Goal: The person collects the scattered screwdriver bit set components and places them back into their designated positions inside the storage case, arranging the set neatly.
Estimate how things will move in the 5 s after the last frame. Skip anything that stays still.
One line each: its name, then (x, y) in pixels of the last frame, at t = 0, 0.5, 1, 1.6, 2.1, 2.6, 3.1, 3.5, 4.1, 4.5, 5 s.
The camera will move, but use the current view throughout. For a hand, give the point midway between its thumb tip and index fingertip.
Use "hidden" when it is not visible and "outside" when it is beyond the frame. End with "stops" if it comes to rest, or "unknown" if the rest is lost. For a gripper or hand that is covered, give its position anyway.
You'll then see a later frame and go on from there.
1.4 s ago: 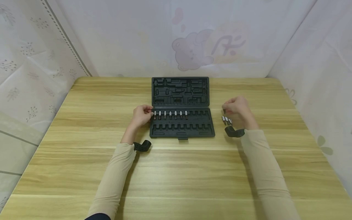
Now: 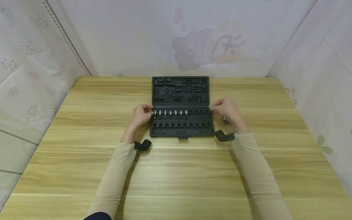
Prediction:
silver socket bit: (211, 111) (206, 111) (201, 111) (196, 111) (192, 112) stops
right hand: (218, 108) (212, 108) (207, 109) (202, 108) stops

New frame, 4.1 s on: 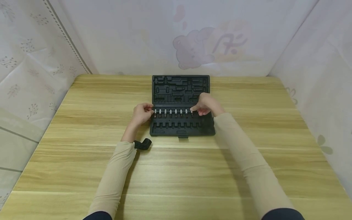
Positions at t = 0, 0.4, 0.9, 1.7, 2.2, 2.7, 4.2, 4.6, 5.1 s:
right hand: (201, 110) (201, 107) (200, 108) (200, 109) (200, 107) (200, 106) (204, 105) (207, 107) (213, 108)

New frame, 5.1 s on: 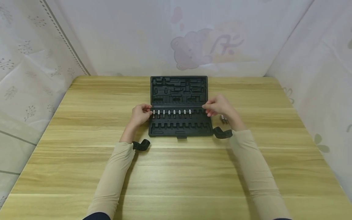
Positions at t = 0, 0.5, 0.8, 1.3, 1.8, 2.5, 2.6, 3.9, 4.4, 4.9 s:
right hand: (211, 108) (215, 108) (219, 108) (224, 110) (230, 112) (235, 116) stops

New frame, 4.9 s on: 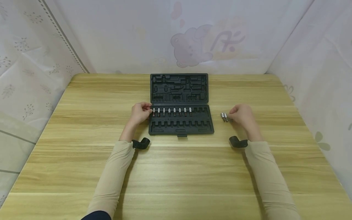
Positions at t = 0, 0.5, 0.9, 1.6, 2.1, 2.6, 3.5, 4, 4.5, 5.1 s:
silver socket bit: (229, 117) (228, 114) (225, 113) (217, 110) (209, 109) (204, 108) (196, 109) stops
right hand: (236, 116) (235, 112) (231, 108) (224, 106) (215, 104) (209, 103) (202, 106) stops

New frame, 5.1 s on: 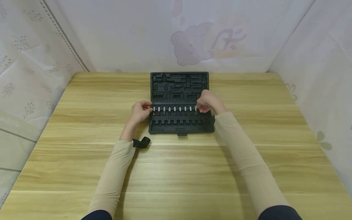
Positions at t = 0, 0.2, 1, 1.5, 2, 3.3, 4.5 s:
right hand: (204, 107) (204, 107) (205, 106) (209, 106) (214, 106) (230, 109) (235, 115)

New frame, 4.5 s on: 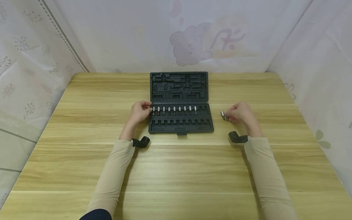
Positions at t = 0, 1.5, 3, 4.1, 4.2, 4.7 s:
silver socket bit: (226, 116) (219, 114) (200, 109) stops
right hand: (234, 115) (226, 112) (206, 106) (209, 107) stops

